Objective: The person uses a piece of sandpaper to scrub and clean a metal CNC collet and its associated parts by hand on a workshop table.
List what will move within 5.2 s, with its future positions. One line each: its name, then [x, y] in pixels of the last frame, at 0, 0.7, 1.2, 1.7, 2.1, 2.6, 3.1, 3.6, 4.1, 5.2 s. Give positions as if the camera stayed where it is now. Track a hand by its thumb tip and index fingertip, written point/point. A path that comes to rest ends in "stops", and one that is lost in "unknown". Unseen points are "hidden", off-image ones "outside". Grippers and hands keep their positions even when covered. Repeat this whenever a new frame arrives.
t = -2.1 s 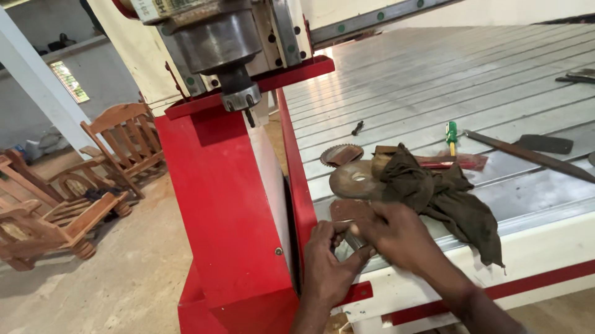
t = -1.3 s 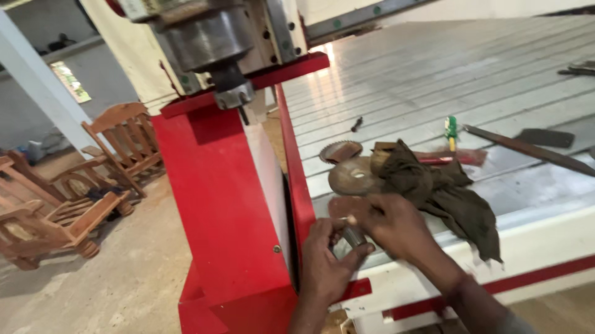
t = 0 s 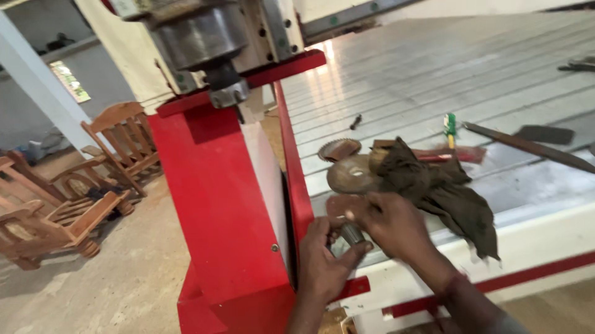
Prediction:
small folded sandpaper piece: [352, 215] [379, 198] [349, 216] [353, 219] [359, 224] [353, 217] [349, 216] [360, 224] [347, 216] [365, 233]
left hand: [371, 248]/[345, 224] [369, 245]/[350, 220] [361, 248]/[343, 223] [362, 246]/[343, 222] [361, 250]/[342, 226] [362, 250]/[345, 225] [360, 248]/[341, 222] [359, 244]/[344, 222] [364, 251]/[344, 227] [365, 249]/[350, 229]
right hand: [350, 213]/[366, 213] [372, 180]/[370, 190] [354, 218]/[355, 220] [351, 223]/[352, 225] [354, 230]/[369, 235] [349, 218]/[374, 221] [350, 216]/[372, 221] [354, 229]/[377, 232] [349, 216]/[365, 219] [357, 238]/[377, 243]

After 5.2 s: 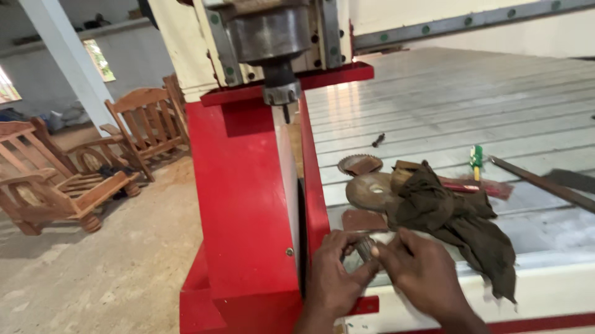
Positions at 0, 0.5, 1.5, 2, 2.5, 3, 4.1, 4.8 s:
small folded sandpaper piece: [379, 244] [363, 228] [368, 228] [375, 232] [370, 233] [361, 226] [375, 237] [403, 211]
right hand: [371, 248]/[390, 256] [364, 229]/[372, 232] [370, 230]/[386, 224] [377, 238]/[384, 227] [372, 238]/[378, 227] [360, 223]/[380, 213] [371, 242]/[384, 247] [399, 191]/[398, 204]

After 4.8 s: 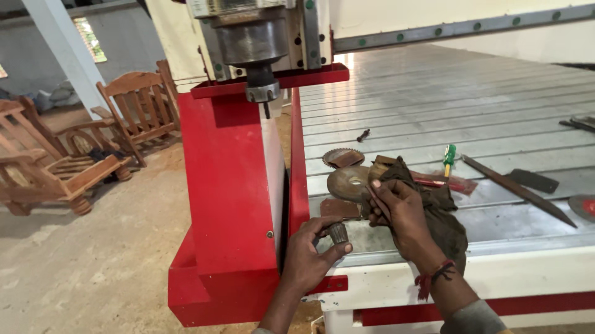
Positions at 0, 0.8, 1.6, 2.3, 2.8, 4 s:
small folded sandpaper piece: [379, 201] [372, 206] [375, 205] [374, 207] [356, 225] [352, 228]
right hand: [376, 183]/[375, 194] [371, 198]/[367, 193] [372, 195]/[366, 196] [373, 189]/[367, 196] [354, 219]/[351, 213] [341, 229]/[348, 229]

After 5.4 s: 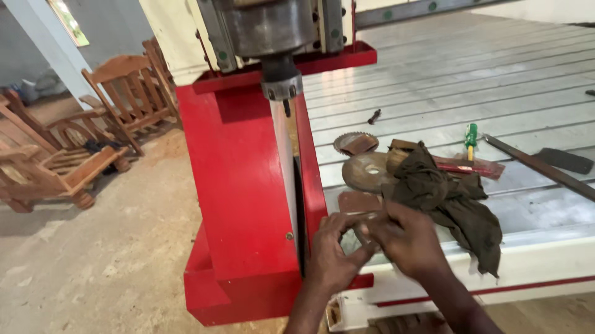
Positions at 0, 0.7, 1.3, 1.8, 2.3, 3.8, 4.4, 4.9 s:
small folded sandpaper piece: [374, 221] [375, 223] [379, 226] [369, 216] [373, 214] [378, 227] [387, 232] [379, 214]
right hand: [363, 225]/[368, 220] [362, 229]/[370, 222] [365, 227]/[373, 218] [360, 222]/[366, 213] [369, 225]/[371, 220] [359, 229]/[374, 228] [364, 224]/[375, 219] [367, 217]/[381, 215]

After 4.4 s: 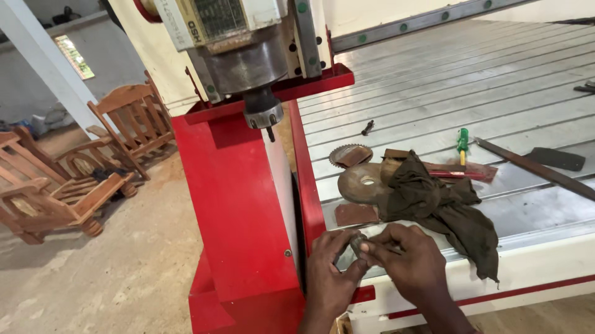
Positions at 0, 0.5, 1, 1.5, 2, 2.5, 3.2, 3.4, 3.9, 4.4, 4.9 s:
small folded sandpaper piece: [382, 245] [374, 227] [371, 237] [362, 228] [373, 236] [373, 225] [375, 229] [380, 239] [374, 235] [371, 226] [385, 247]
right hand: [359, 238]/[370, 233] [361, 231]/[376, 228] [354, 242]/[367, 236] [355, 221]/[363, 216] [357, 244]/[361, 234] [369, 229]/[370, 221] [366, 236]/[373, 238] [361, 241]/[369, 239] [362, 243]/[370, 243] [361, 235]/[371, 231] [368, 242]/[378, 242]

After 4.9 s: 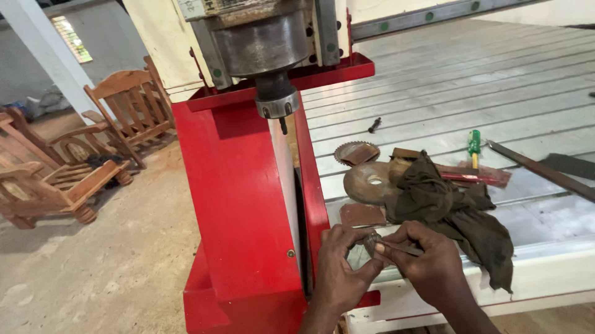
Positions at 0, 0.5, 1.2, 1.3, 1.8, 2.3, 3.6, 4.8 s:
small folded sandpaper piece: [396, 246] [386, 229] [397, 241] [390, 231] [393, 238] [389, 227] [384, 225] [382, 224]
right hand: [378, 240]/[389, 241] [377, 232]/[392, 232] [379, 238]/[392, 238] [380, 245]/[390, 242] [376, 240]/[386, 235] [376, 234]/[385, 227] [375, 230]/[391, 227] [374, 236]/[390, 229]

